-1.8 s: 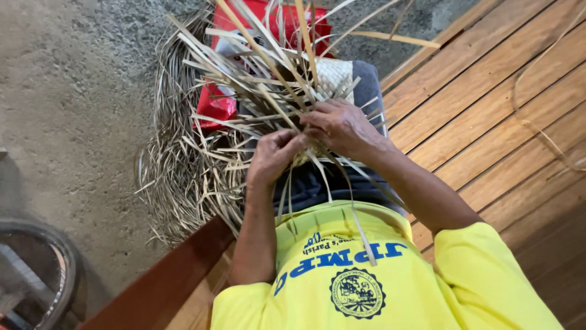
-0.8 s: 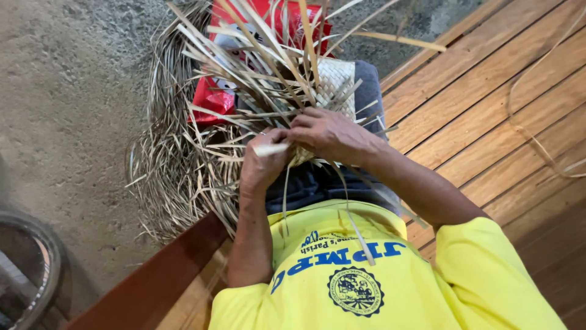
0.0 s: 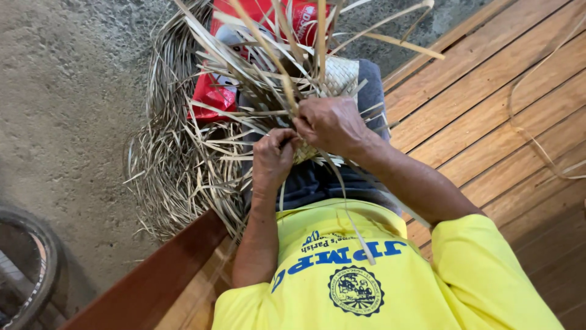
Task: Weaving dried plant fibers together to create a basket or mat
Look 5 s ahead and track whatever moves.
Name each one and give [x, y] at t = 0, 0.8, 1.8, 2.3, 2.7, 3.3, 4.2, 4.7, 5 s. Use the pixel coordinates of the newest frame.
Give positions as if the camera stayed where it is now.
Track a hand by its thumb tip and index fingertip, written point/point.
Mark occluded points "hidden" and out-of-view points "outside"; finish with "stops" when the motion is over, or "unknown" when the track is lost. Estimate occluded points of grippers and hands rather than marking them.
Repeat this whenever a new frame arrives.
left hand: [298, 141]/[297, 139] [294, 135]/[294, 134] [294, 134]/[293, 132] [295, 134]/[294, 129] [297, 137]/[300, 132] [300, 136]/[306, 133] [299, 135]/[304, 133] [301, 135]/[303, 134] [300, 133]/[303, 124]
right hand: [296, 122]/[310, 123] [303, 137]/[305, 125] [320, 101]/[328, 100] [294, 129]/[297, 127] [302, 130]/[306, 131] [313, 138]/[301, 134] [308, 131]/[306, 127] [303, 133]/[314, 129] [319, 138]/[313, 139]

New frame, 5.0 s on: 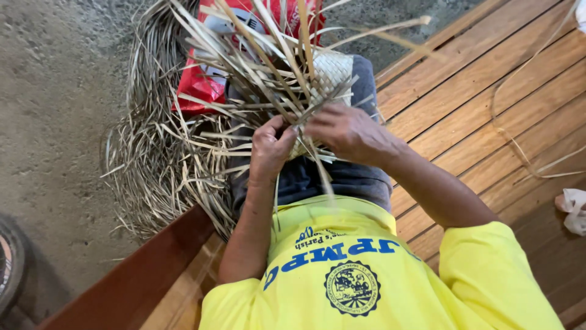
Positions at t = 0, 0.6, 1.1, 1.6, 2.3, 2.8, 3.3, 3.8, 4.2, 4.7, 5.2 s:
left hand: [295, 129]/[297, 120] [294, 125]/[297, 119] [296, 126]/[297, 131] [305, 123]/[299, 132] [304, 127]/[307, 127] [307, 130]/[306, 134] [300, 124]/[300, 125] [297, 130]/[295, 143] [297, 123]/[294, 130] [304, 124]/[296, 126] [303, 119]/[299, 132]
right hand: [315, 134]/[309, 135] [301, 121]/[300, 117] [304, 116]/[301, 120] [322, 135]/[308, 131] [309, 125]/[304, 122] [309, 121]/[328, 120] [316, 127]/[327, 128] [305, 123]/[308, 117] [320, 136]/[315, 132] [307, 119]/[307, 114] [317, 127]/[315, 121]

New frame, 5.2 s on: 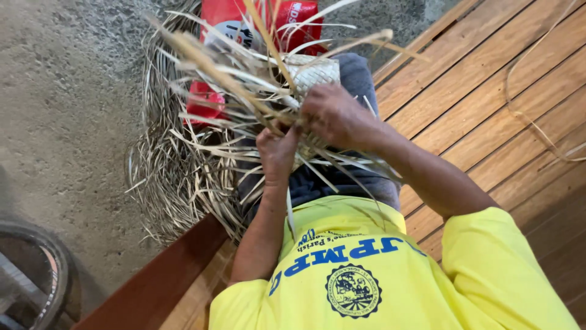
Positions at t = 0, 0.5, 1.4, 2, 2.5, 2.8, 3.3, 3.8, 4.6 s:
left hand: [299, 118]/[297, 131] [288, 115]/[291, 142] [282, 145]/[285, 142] [288, 137]/[286, 135] [288, 137]/[286, 135] [289, 138]/[288, 135] [291, 136]/[292, 128] [282, 134]/[284, 137] [287, 134]/[290, 131]
right hand: [312, 125]/[310, 121] [300, 133]/[297, 125] [281, 137]/[287, 132] [310, 117]/[325, 122] [287, 126]/[289, 125] [290, 126]/[293, 124] [289, 124]/[298, 123] [312, 77]/[323, 80] [292, 138]/[298, 137]

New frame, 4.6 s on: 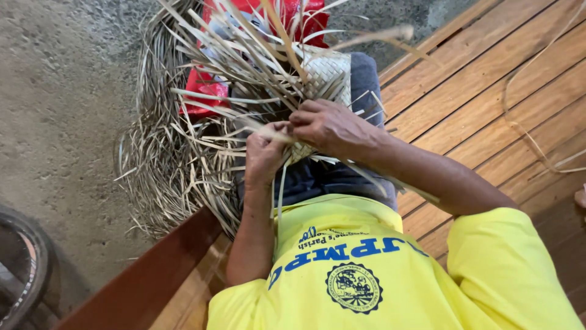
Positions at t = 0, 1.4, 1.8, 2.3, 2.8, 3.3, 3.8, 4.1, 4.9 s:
partly woven straw basket with loose strands: [309, 99] [308, 98] [309, 99] [311, 99] [309, 99] [313, 105] [315, 111] stops
left hand: [290, 131]/[293, 129] [295, 131]/[300, 125] [294, 127]/[297, 130] [299, 121]/[298, 122] [291, 130]/[295, 128] [293, 127]/[292, 140] [305, 132]/[300, 135] [299, 132]/[300, 134] [297, 133]/[304, 133]
right hand: [296, 136]/[302, 135] [298, 125]/[295, 121] [309, 129]/[328, 123] [308, 146]/[320, 149] [294, 122]/[293, 118] [316, 141]/[311, 138] [318, 137]/[328, 134] [324, 124]/[332, 126] [302, 131]/[308, 124]

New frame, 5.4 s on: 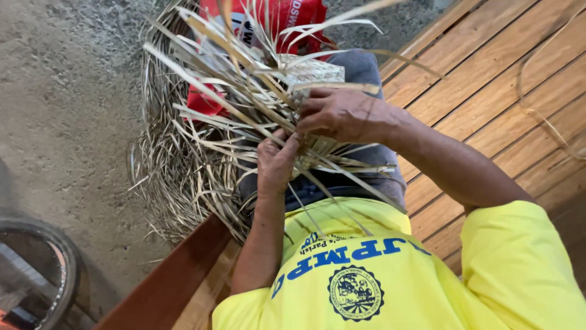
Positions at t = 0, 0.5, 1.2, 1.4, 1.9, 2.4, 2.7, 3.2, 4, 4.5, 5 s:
left hand: [298, 134]/[304, 133] [292, 133]/[299, 137] [298, 127]/[296, 125] [303, 128]/[300, 129] [302, 122]/[302, 122] [305, 120]/[299, 122] [308, 126]/[302, 125] [312, 120]/[302, 126] [310, 124]/[303, 126] [286, 141]/[284, 138] [305, 110]/[302, 108]
right hand: [308, 132]/[303, 130] [300, 132]/[295, 128] [299, 123]/[294, 112] [303, 121]/[303, 117] [306, 124]/[300, 120] [328, 140]/[325, 136] [310, 118]/[309, 117] [312, 106]/[322, 103] [292, 188]/[270, 186] [310, 134]/[309, 127] [331, 107]/[336, 103]

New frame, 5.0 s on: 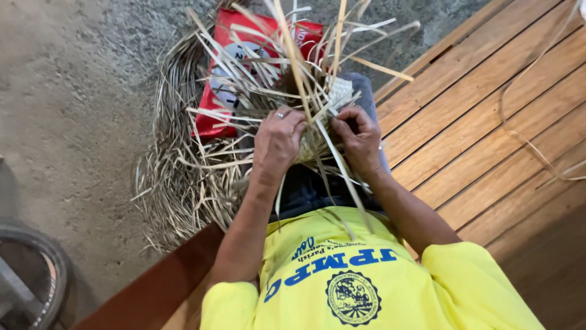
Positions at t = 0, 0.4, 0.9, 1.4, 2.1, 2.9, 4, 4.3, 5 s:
left hand: [308, 124]/[306, 122] [289, 135]/[286, 134] [284, 152]/[284, 148] [281, 154]/[287, 153] [287, 150]/[284, 146] [277, 159]/[282, 148] [289, 150]/[289, 148] [287, 148]/[290, 149] [293, 149]/[296, 150]
right hand: [332, 124]/[336, 121] [314, 131]/[319, 130] [296, 152]/[295, 150] [286, 153]/[287, 151] [292, 132]/[310, 134] [292, 140]/[296, 136] [321, 105]/[322, 107] [345, 87]/[358, 100] [311, 143]/[316, 138]

